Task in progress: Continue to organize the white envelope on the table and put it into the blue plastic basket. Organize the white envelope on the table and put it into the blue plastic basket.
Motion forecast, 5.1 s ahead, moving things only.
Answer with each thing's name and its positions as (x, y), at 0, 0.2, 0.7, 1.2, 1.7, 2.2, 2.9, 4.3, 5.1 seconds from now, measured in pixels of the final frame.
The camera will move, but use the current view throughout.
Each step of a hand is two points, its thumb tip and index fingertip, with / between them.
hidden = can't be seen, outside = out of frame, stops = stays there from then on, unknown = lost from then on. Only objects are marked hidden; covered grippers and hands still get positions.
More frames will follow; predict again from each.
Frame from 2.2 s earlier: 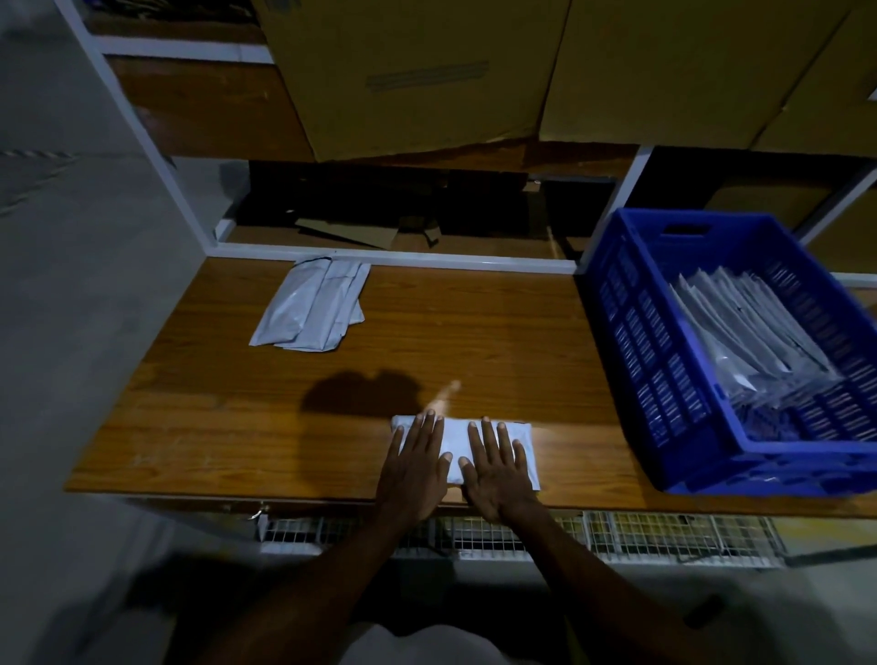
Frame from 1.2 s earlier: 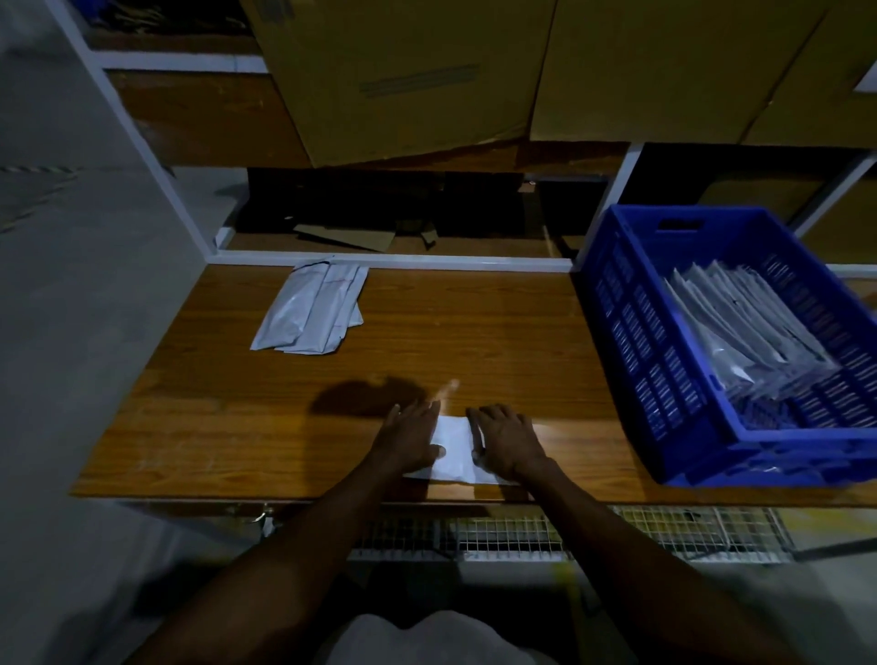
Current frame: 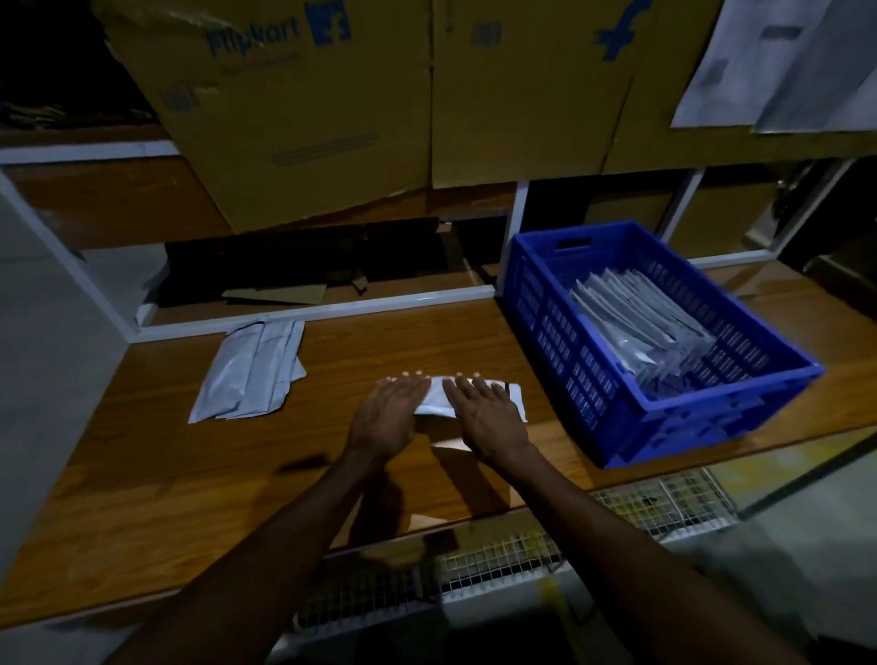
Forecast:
white plastic envelope: (447, 399) (480, 370) (610, 299) (627, 302) (586, 333) (577, 338) (581, 329) (585, 336) hidden
left hand: (414, 421)/(427, 376) (441, 396)/(460, 348) (576, 301)/(602, 274) (604, 295)/(618, 288) (557, 331)/(573, 327) (564, 333)/(576, 321) (571, 329)/(574, 322) (584, 323)/(566, 293) (544, 323)/(523, 296)
right hand: (466, 412)/(451, 374) (501, 383)/(490, 343) (636, 328)/(629, 285) (643, 326)/(637, 320) (593, 355)/(598, 360) (582, 355)/(585, 352) (609, 337)/(606, 336) (619, 359)/(633, 358) (575, 320)/(591, 299)

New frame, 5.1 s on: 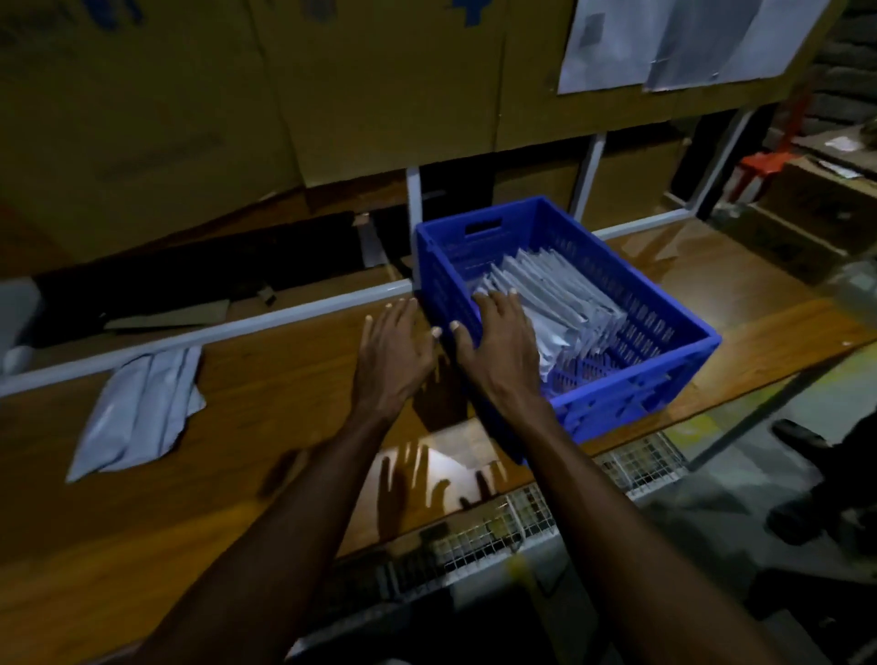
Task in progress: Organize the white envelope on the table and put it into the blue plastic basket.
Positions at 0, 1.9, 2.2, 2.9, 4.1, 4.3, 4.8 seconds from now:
white plastic envelope: (110, 418) hidden (65, 411) (248, 510) (276, 525) stops

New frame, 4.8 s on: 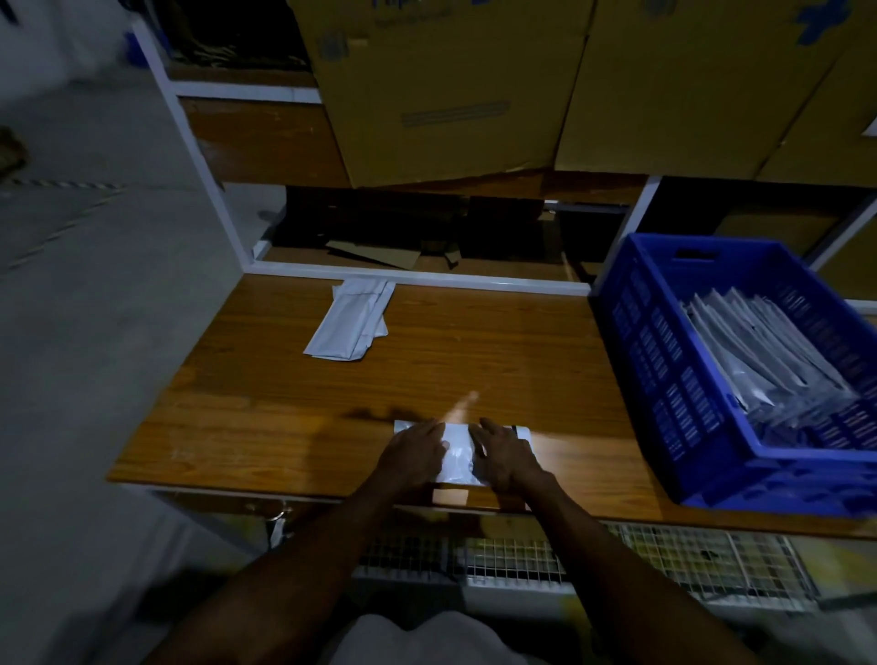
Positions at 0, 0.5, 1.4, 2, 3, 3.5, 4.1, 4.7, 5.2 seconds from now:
white plastic envelope: (459, 454) (457, 446) (462, 446) (463, 447) (462, 447) (458, 446) (475, 398) (552, 350) (733, 310)
left hand: (444, 442)/(441, 418) (436, 439)/(439, 410) (459, 464)/(449, 422) (451, 454)/(441, 422) (438, 451)/(443, 415) (439, 451)/(438, 404) (452, 411)/(469, 368) (528, 374)/(547, 313) (685, 308)/(725, 281)
right hand: (474, 456)/(475, 423) (474, 447)/(472, 422) (462, 456)/(471, 423) (469, 455)/(476, 423) (475, 453)/(475, 421) (481, 454)/(477, 417) (491, 416)/(488, 377) (569, 379)/(578, 325) (764, 346)/(765, 304)

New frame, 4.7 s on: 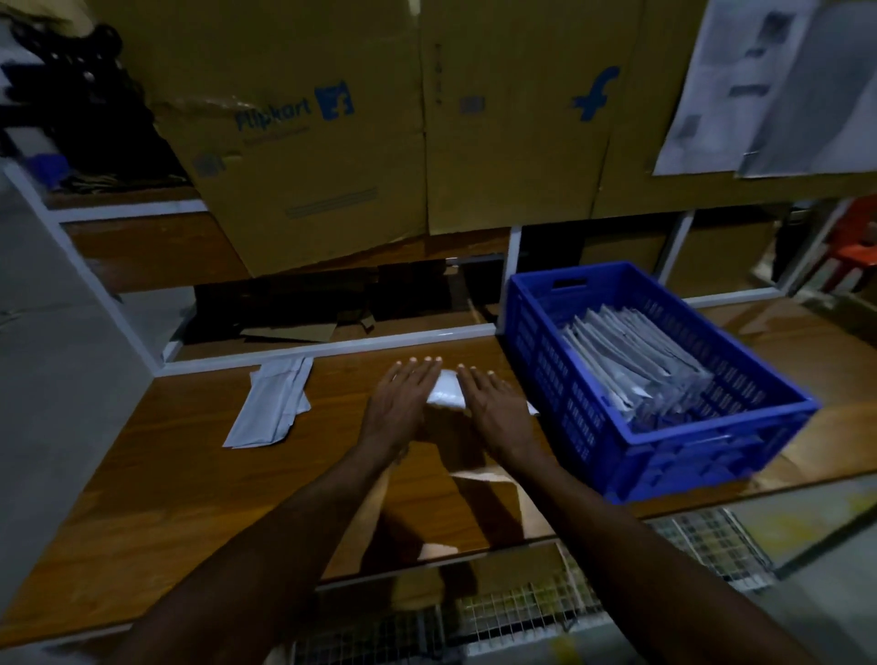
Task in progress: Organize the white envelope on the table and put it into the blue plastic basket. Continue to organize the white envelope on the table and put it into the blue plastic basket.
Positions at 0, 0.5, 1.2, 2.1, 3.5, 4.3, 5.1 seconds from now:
white plastic envelope: (448, 391) (579, 326) (596, 350) (577, 367) (585, 357) hidden hidden
left hand: (432, 418)/(436, 358) (544, 332)/(568, 304) (576, 337)/(591, 334) (558, 362)/(570, 350) (599, 351)/(580, 315) (502, 394)/(476, 366) (299, 457)/(274, 449)
right hand: (468, 413)/(465, 364) (608, 350)/(601, 316) (596, 374)/(610, 372) (600, 378)/(601, 378) (603, 360)/(621, 368) (525, 388)/(532, 360) (308, 463)/(311, 437)

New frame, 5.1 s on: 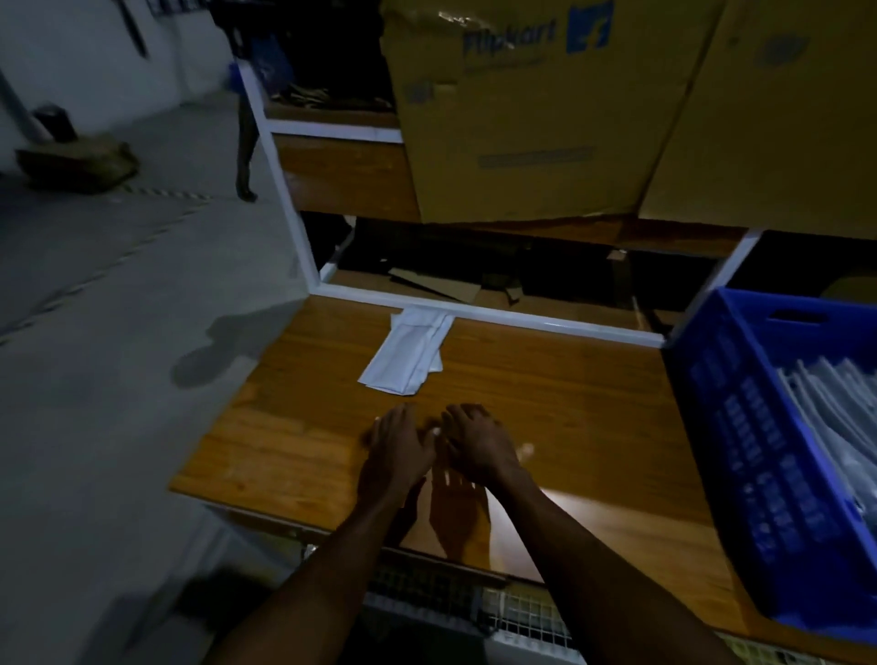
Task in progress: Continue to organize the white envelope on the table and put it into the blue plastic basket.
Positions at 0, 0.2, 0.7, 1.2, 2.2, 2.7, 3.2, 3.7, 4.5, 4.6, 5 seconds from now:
white plastic envelope: (401, 352) (401, 352) (407, 353) (420, 359) (512, 506) (515, 511) (516, 511) (516, 513) (509, 518) (509, 521) (521, 468)
left hand: (435, 426)/(411, 406) (421, 402)/(406, 372) (412, 368)/(402, 349) (413, 377)/(414, 361) (474, 579)/(489, 511) (505, 526)/(496, 485) (502, 521)/(492, 489) (504, 526)/(495, 486) (501, 524)/(501, 469) (500, 525)/(501, 481) (513, 465)/(513, 461)
right hand: (443, 436)/(449, 408) (423, 403)/(425, 386) (415, 373)/(411, 328) (416, 368)/(409, 340) (528, 561)/(529, 502) (523, 533)/(531, 493) (525, 533)/(531, 492) (524, 534)/(531, 492) (524, 532)/(526, 493) (524, 530)/(528, 498) (531, 493)/(540, 467)

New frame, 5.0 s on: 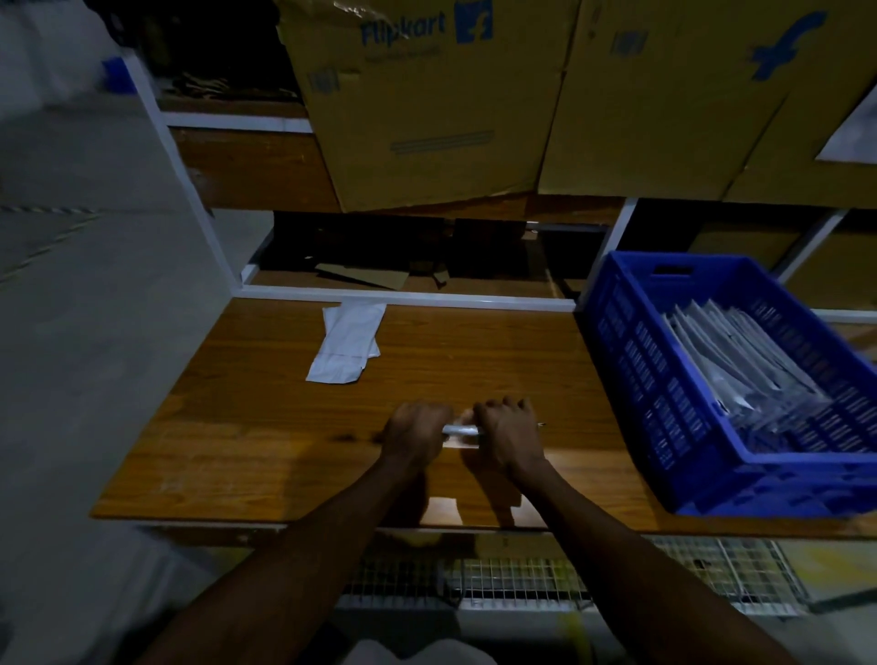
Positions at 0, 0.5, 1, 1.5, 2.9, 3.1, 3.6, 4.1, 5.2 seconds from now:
white plastic envelope: (462, 431) (465, 475) (460, 479) (461, 479) (457, 480) (459, 476) (484, 421) (603, 367) (699, 349)
left hand: (452, 423)/(452, 420) (461, 506)/(444, 452) (448, 485)/(434, 444) (448, 485)/(435, 447) (439, 477)/(440, 432) (438, 463)/(447, 428) (457, 426)/(480, 378) (564, 376)/(604, 325) (667, 333)/(686, 329)
right hand: (471, 446)/(476, 423) (459, 496)/(467, 451) (470, 484)/(477, 448) (472, 484)/(478, 448) (482, 489)/(476, 445) (488, 472)/(486, 456) (512, 441)/(503, 390) (638, 390)/(635, 341) (703, 379)/(715, 383)

